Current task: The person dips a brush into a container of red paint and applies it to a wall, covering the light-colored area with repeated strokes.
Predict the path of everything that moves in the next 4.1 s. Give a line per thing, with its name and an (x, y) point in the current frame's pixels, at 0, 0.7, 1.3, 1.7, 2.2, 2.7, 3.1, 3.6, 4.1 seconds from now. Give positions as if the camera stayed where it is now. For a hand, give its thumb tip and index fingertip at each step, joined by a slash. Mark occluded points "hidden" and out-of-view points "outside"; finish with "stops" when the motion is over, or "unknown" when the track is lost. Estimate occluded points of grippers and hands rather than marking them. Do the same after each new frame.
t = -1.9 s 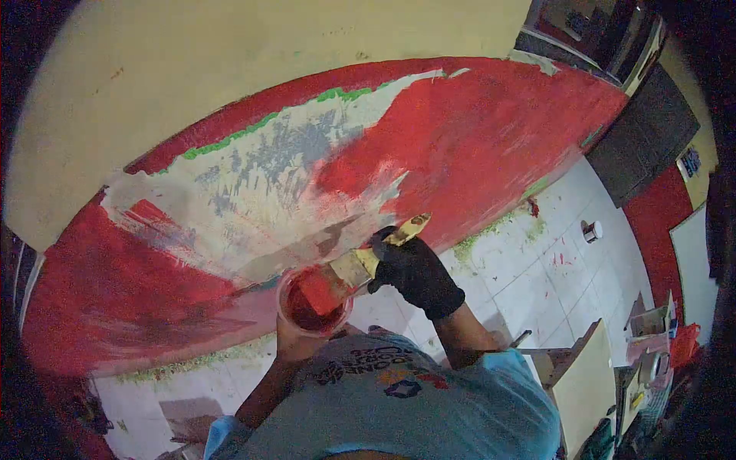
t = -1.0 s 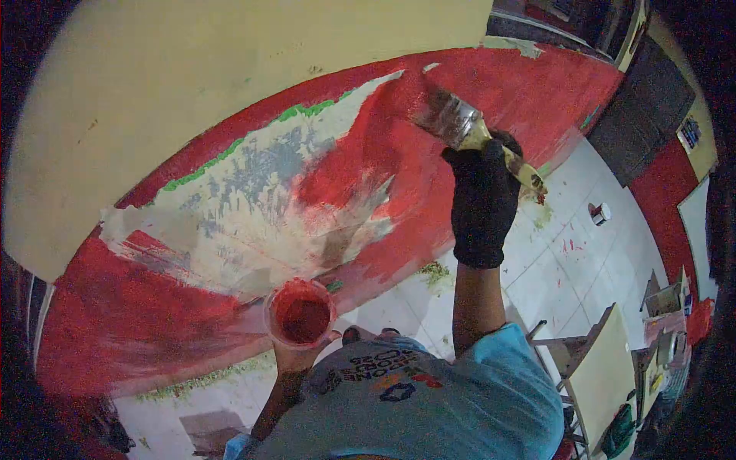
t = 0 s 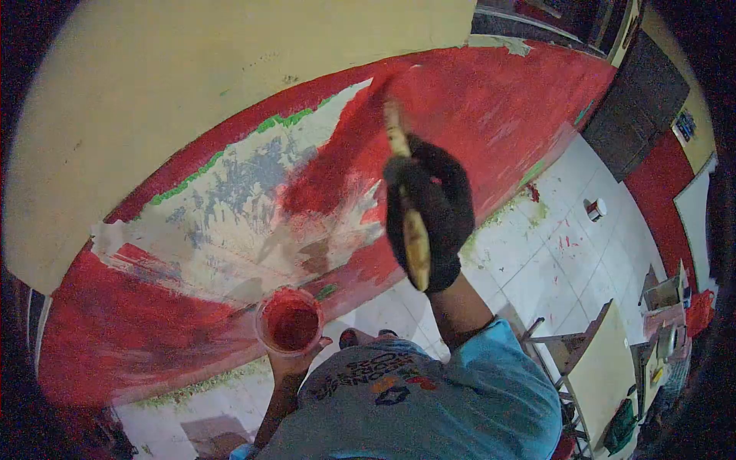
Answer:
wide paintbrush with wooden handle: (401, 155) (390, 159) (421, 147) (382, 162) (364, 190) (448, 138) (385, 178) (371, 179) (411, 167)
left hand: (316, 336)/(299, 320) (326, 341)/(296, 310) (329, 346)/(286, 308) (330, 346)/(284, 307) (334, 349)/(295, 308) (329, 347)/(293, 312) (330, 353)/(286, 311) (327, 349)/(286, 310) (325, 350)/(299, 323)
right hand: (398, 176)/(402, 160) (392, 177)/(402, 153) (402, 174)/(412, 154) (368, 188)/(386, 159) (358, 226)/(363, 208) (453, 151)/(467, 140) (384, 198)/(382, 180) (374, 199)/(386, 180) (399, 190)/(411, 174)

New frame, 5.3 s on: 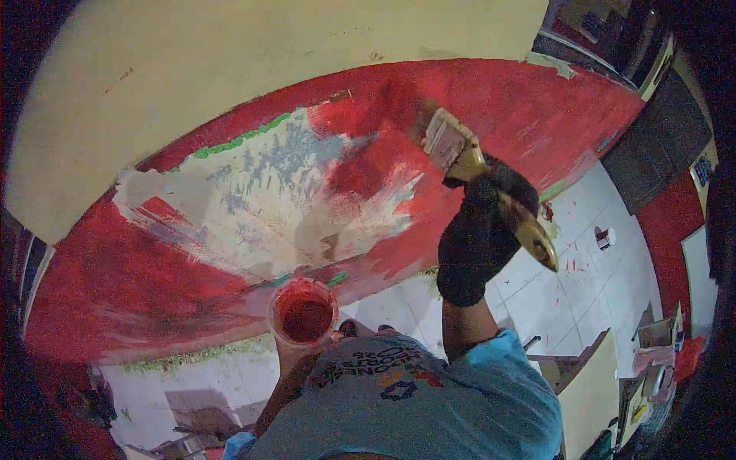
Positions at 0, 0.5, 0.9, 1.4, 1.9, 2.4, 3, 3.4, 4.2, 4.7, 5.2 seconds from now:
wide paintbrush with wooden handle: (474, 168) (464, 157) (343, 192) (442, 155) (397, 175) (377, 193) (411, 180) (415, 185) (474, 182) (454, 190) (370, 266)
clear plastic cup of red paint: (304, 313) (300, 319) (299, 322) (304, 319) (303, 319) (302, 319) (301, 318) (308, 318) (308, 321) (310, 317) (319, 311)
left hand: (322, 337)/(301, 285) (333, 340)/(302, 297) (340, 342)/(290, 295) (334, 343)/(303, 299) unknown
right hand: (466, 176)/(487, 167) (460, 170)/(473, 159) (320, 225)/(339, 192) (437, 169)/(460, 156) (383, 203)/(393, 184) (363, 221)/(376, 192) (394, 205)/(398, 191) (405, 207)/(410, 194) (455, 203)/(456, 187) (442, 215)/(441, 199) (370, 284)/(371, 263)

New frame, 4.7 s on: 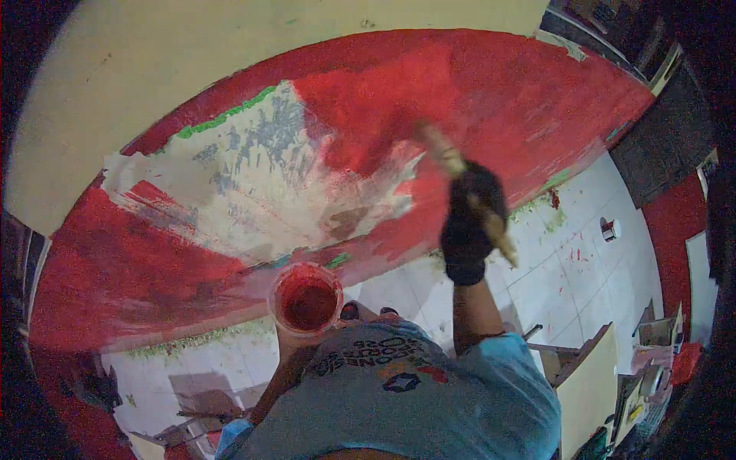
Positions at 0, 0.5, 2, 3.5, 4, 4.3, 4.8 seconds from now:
wide paintbrush with wooden handle: (455, 170) (364, 249) (314, 269) (391, 193) (408, 172) (257, 247) (239, 244)
clear plastic cup of red paint: (306, 300) (314, 294) (311, 289) (287, 272) (259, 278) (252, 284) (256, 295)
left hand: (331, 315)/(307, 281) (335, 313)/(320, 275) (338, 312)/(297, 261) (318, 304)/(272, 249) (294, 314)/(245, 253) (285, 315)/(235, 256) (281, 326)/(258, 278)
right hand: (442, 196)/(441, 179) (364, 267)/(365, 245) (308, 275)/(305, 266) (384, 212)/(398, 184) (410, 190)/(421, 177) (261, 268)/(260, 240) (246, 265)/(257, 240)

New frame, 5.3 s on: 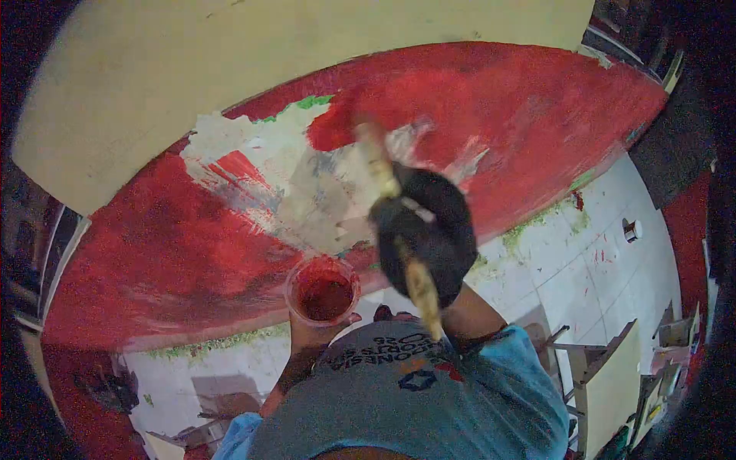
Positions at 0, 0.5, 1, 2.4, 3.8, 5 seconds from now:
wide paintbrush with wooden handle: (389, 190) (460, 161) (514, 145) (457, 197) (448, 214) (505, 202)
clear plastic cup of red paint: (322, 291) (325, 289) (329, 289) (347, 291) (366, 286) (360, 286)
left hand: (358, 317)/(326, 277) (360, 315)/(322, 272) (366, 317)/(323, 272) (376, 316)/(358, 284) (390, 314)/(378, 283) (384, 314)/(372, 289)
right hand: (396, 212)/(400, 195) (437, 190)/(452, 171) (506, 157)/(517, 144) (456, 218)/(450, 202) (456, 223)/(457, 202) (488, 218)/(488, 211)

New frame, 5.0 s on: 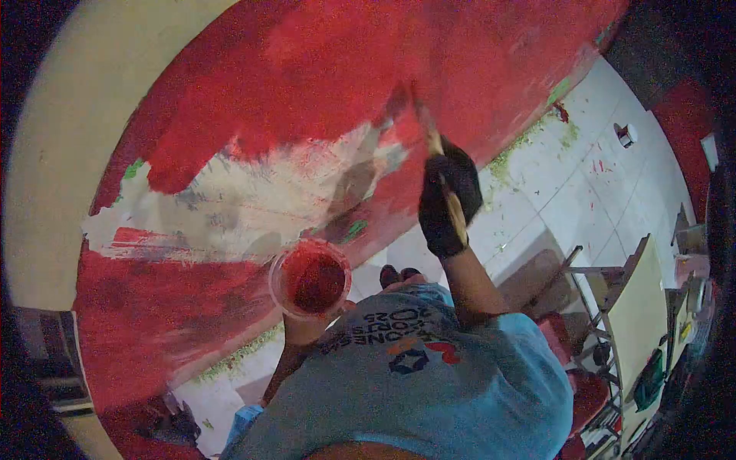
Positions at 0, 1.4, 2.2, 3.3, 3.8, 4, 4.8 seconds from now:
wide paintbrush with wooden handle: (436, 149) (428, 139) (412, 163) (433, 174) (436, 173) (420, 173) (416, 204)
left hand: (342, 301)/(324, 278) (355, 309)/(320, 260) (359, 307)/(333, 259) (360, 306)/(336, 275) (349, 309)/(330, 282) (355, 304)/(330, 275) (359, 304)/(339, 276)
right hand: (419, 175)/(418, 166) (425, 157)/(427, 147) (416, 177)/(415, 169) (428, 188)/(425, 184) (429, 182)/(431, 177) (416, 189)/(418, 182) (417, 206)/(412, 204)

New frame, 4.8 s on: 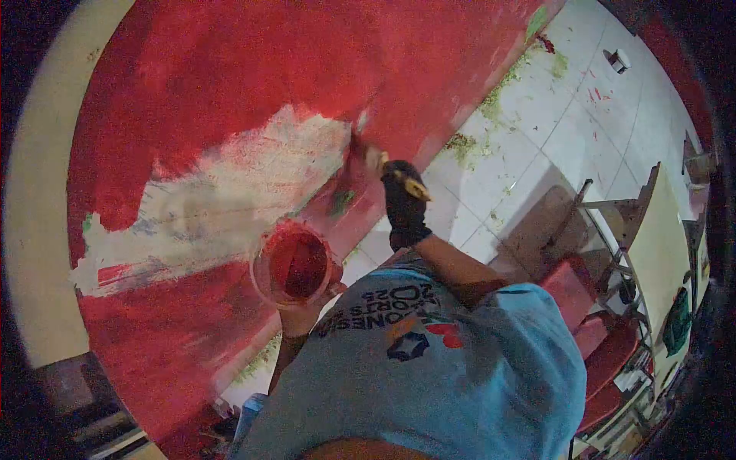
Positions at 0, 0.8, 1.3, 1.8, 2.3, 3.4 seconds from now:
wide paintbrush with wooden handle: (388, 164) (408, 124) (396, 170) (357, 184) (297, 192) (212, 301)
clear plastic cup of red paint: (292, 263) (298, 258) (306, 255) (293, 250) (271, 268) (264, 285)
left hand: (341, 284)/(317, 258) (346, 285)/(326, 259) (351, 278)/(331, 252) (321, 277)/(286, 231) (296, 294)/(263, 253) (296, 309)/(240, 266)
right hand: (388, 167)/(384, 166) (409, 127)/(406, 129) (397, 174)/(396, 169) (360, 173)/(355, 173) (305, 196)/(288, 181) (216, 303)/(180, 276)

